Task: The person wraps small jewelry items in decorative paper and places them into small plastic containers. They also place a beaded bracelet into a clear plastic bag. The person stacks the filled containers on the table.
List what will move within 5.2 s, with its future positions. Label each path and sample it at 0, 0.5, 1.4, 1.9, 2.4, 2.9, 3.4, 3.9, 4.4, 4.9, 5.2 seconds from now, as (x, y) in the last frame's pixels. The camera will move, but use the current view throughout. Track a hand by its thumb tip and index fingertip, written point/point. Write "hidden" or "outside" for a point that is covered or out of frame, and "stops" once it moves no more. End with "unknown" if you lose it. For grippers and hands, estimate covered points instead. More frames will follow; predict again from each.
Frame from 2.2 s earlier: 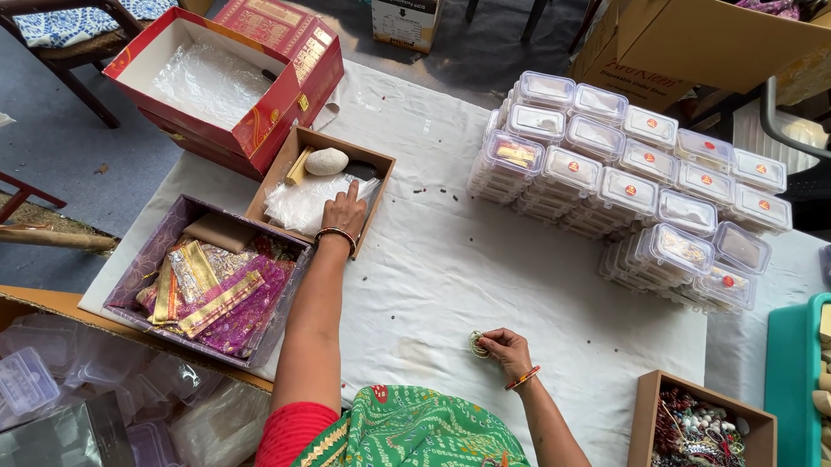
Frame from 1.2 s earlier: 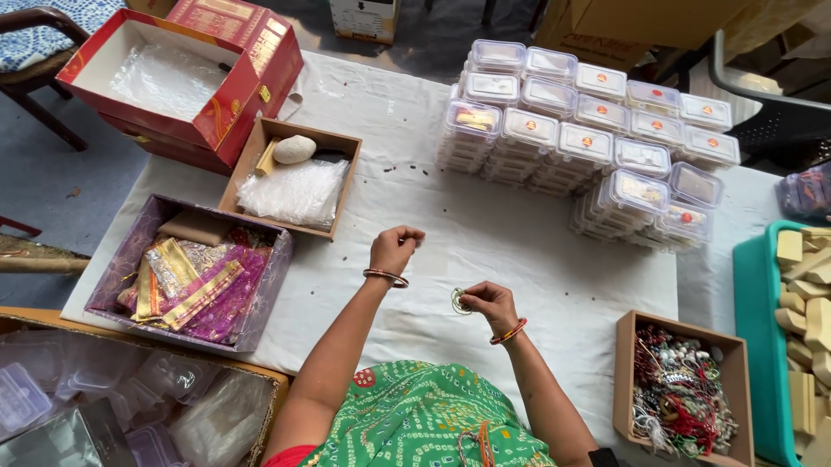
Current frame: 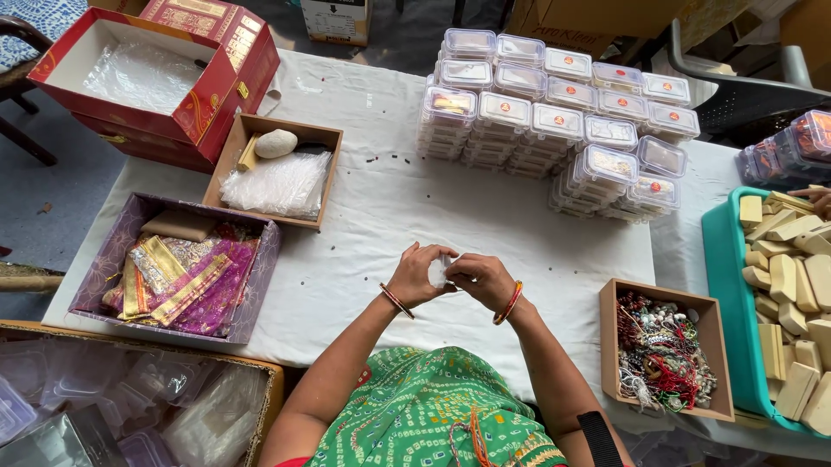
green and white beaded bracelet: hidden hidden (442, 296) (437, 290) (460, 263) (445, 284) (447, 283) (445, 282) (454, 288) (456, 272) (439, 255)
small clear plastic bag: (439, 271) (437, 274) (431, 279) (431, 283) (423, 264) (436, 278) (434, 272) (431, 264) (443, 283) (431, 275) (433, 272)
left hand: (459, 292)/(455, 255) (452, 293)/(444, 258) (435, 259)/(435, 229) (433, 262)/(438, 238) (456, 304)/(422, 225) (460, 319)/(440, 232) (444, 272)/(439, 257) (421, 256)/(424, 250) (454, 291)/(448, 255) (442, 283)/(430, 260) (454, 284)/(433, 257)
right hand: (450, 279)/(447, 274) (450, 285)/(433, 267) (440, 287)/(435, 273) (439, 275)/(434, 271) (461, 251)/(459, 247) (442, 265)/(439, 267) (445, 262)/(440, 262) (443, 266)/(440, 267) (445, 271)/(445, 274) (445, 266)/(447, 261) (446, 255)/(443, 245)

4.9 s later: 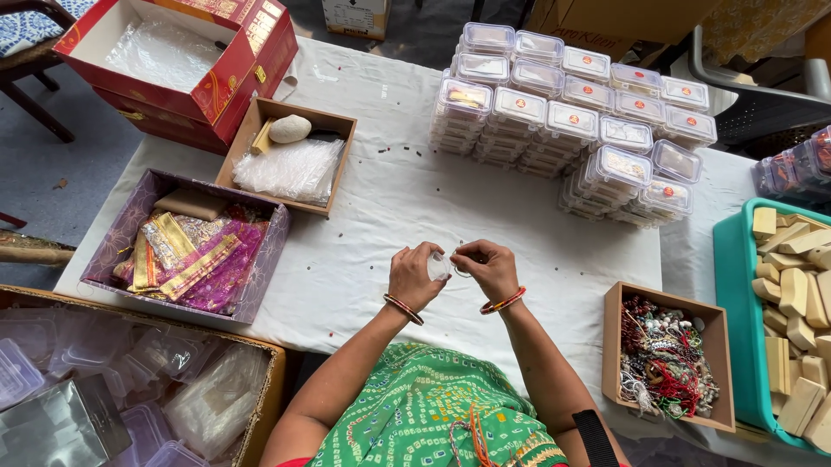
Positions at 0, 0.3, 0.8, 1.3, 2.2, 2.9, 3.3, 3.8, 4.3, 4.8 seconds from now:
green and white beaded bracelet: (464, 266) (449, 247) (441, 254) (445, 264) hidden (467, 267) (460, 265) stops
small clear plastic bag: (439, 267) (441, 264) (437, 263) (444, 265) (452, 261) stops
left hand: (449, 276)/(439, 253) (461, 277)/(442, 250) (456, 266)/(443, 244) (458, 265)/(451, 232) (453, 284)/(447, 218) (449, 269)/(446, 223) (447, 249)/(456, 233) (453, 259)/(458, 237) (455, 257)/(457, 255) (451, 255)/(448, 248)
right hand: (454, 259)/(455, 254) (455, 247)/(453, 237) (442, 261)/(443, 254) (444, 262)/(456, 256) (461, 265)/(466, 229) (462, 262)/(469, 258) (464, 262)/(470, 259) (475, 252)/(478, 250) (474, 259)/(472, 254) (472, 257)/(463, 257)

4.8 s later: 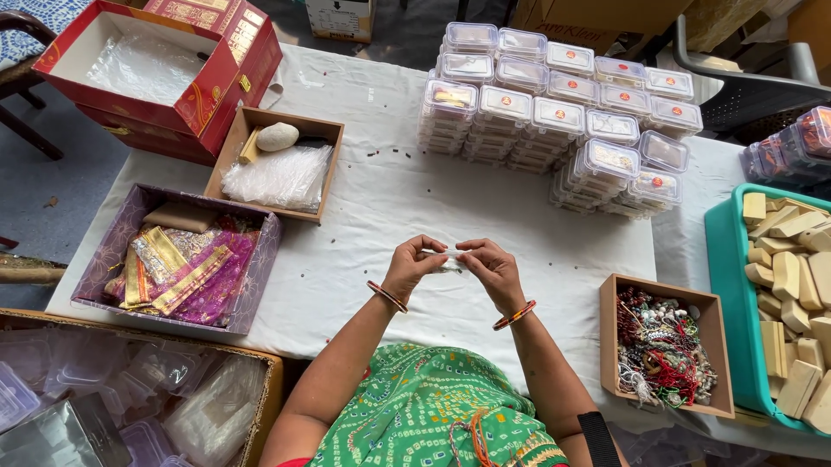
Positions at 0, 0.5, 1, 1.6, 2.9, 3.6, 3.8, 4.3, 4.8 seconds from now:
green and white beaded bracelet: (452, 267) (431, 257) (478, 269) (468, 275) hidden (511, 259) (508, 254) hidden hidden
small clear plastic bag: (452, 261) (436, 253) (478, 264) (470, 272) hidden (512, 257) (509, 252) hidden hidden
pink and gold fabric pouch: (205, 283) (205, 283) (205, 283) (194, 218) (462, 206) (483, 264) (485, 274) (438, 217) (438, 221)
left hand: (444, 256)/(441, 250) (435, 258)/(434, 248) (304, 254)/(299, 245) (165, 230)/(163, 219) (436, 211)/(448, 203) (479, 259)/(468, 238) (468, 286)/(473, 280) (419, 245)/(420, 217) (434, 282)/(431, 274)
right hand: (465, 257)/(456, 258) (468, 249)/(471, 246) (479, 257)/(482, 259) (474, 264)/(471, 264) (441, 245)/(442, 233) (509, 254)/(508, 256) (507, 250)/(507, 250) (447, 275)/(446, 253) (463, 276)/(467, 269)

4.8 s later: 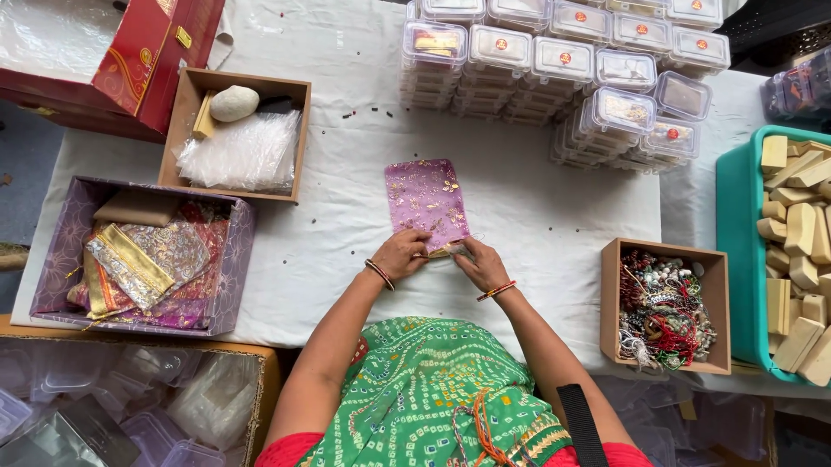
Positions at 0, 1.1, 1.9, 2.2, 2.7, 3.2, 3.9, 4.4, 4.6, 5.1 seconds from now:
pink and gold fabric pouch: (426, 206) (424, 215) (425, 207) (425, 208) (424, 207) (424, 207) (445, 239) (441, 280) (445, 277) (447, 245)
left hand: (426, 263)/(421, 255) (413, 249)/(427, 235) (413, 253)/(418, 235) (409, 254)/(422, 231) (419, 256)/(429, 236) (420, 257)/(432, 236) (429, 238)/(432, 236) (439, 231)/(445, 220) (438, 236)/(448, 208) (423, 259)/(414, 218)
right hand: (455, 256)/(460, 248) (434, 257)/(432, 252) (433, 270)/(430, 248) (426, 266)/(420, 242) (430, 271)/(424, 255) (430, 254)/(431, 234) (459, 246)/(461, 238) (463, 256)/(469, 251) (450, 235)/(460, 217) (458, 211)/(453, 177)

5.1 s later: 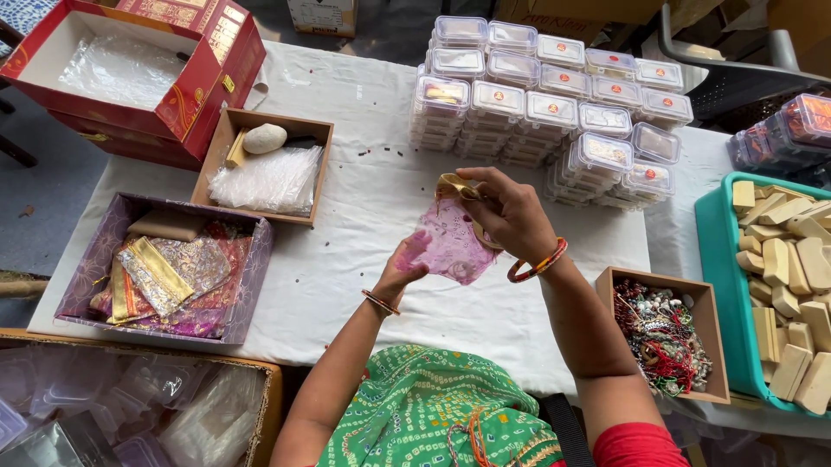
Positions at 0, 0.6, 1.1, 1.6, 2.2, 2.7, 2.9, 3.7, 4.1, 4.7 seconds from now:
pink and gold fabric pouch: (453, 239) (453, 270) (441, 268) (439, 268) (453, 260) (453, 250) (432, 254) (456, 267) (455, 255) (432, 254)
left hand: (429, 262)/(420, 229) (413, 254)/(418, 256) (392, 249)/(399, 251) (408, 291)/(412, 269) (415, 275)/(417, 267) (433, 276)/(437, 266) (421, 254)/(426, 246) (432, 238)/(435, 239) (452, 275)/(448, 222) (432, 247)/(435, 231)
right hand: (464, 204)/(460, 173) (495, 254)/(491, 241) (490, 257)/(488, 250) (474, 288)/(466, 277) (484, 248)/(478, 237) (475, 220)/(476, 205) (450, 267)/(443, 249) (465, 262)/(462, 251) (462, 254)/(461, 239) (446, 263)/(440, 252)

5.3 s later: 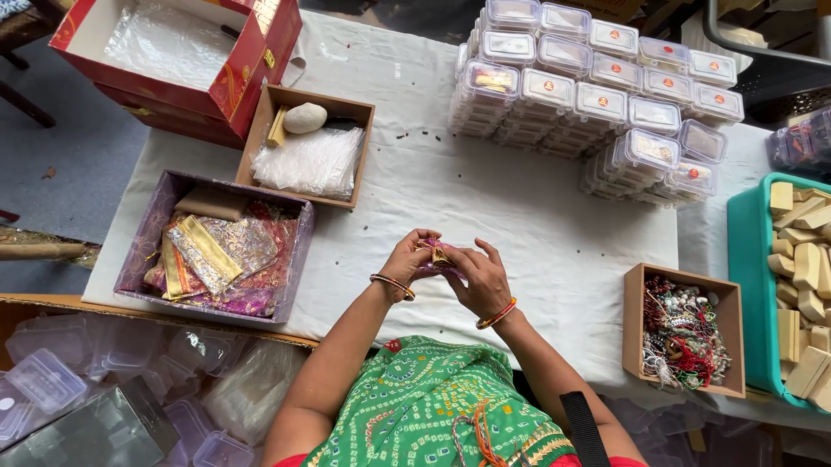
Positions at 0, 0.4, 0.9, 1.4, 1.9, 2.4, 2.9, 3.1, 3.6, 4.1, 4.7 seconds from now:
pink and gold fabric pouch: (438, 256) (421, 265) (489, 252) (492, 250) (494, 250) (496, 243) (497, 245) (497, 243) (495, 250) (493, 254) (490, 257)
shiny silver box: (97, 431) (97, 431) (97, 431) outside (20, 453) (2, 408) (183, 418) (69, 436) (86, 402) outside (79, 184)
left hand: (435, 251)/(440, 232) (420, 259)/(421, 246) (112, 360)/(37, 381) (149, 407)/(48, 446) (75, 448)/(83, 457) (46, 430)/outside outside/(128, 429) outside (112, 458)/(5, 445) outside (103, 257)/(39, 197)
right hand: (442, 274)/(446, 246) (433, 253)/(425, 252) (503, 245)/(497, 247) (505, 244)/(497, 245) (505, 244)/(498, 246) (509, 238)/(502, 240) (509, 239)/(502, 242) (510, 237)/(503, 240) (508, 243)/(500, 246) (505, 248)/(498, 250) (503, 252)/(496, 254)

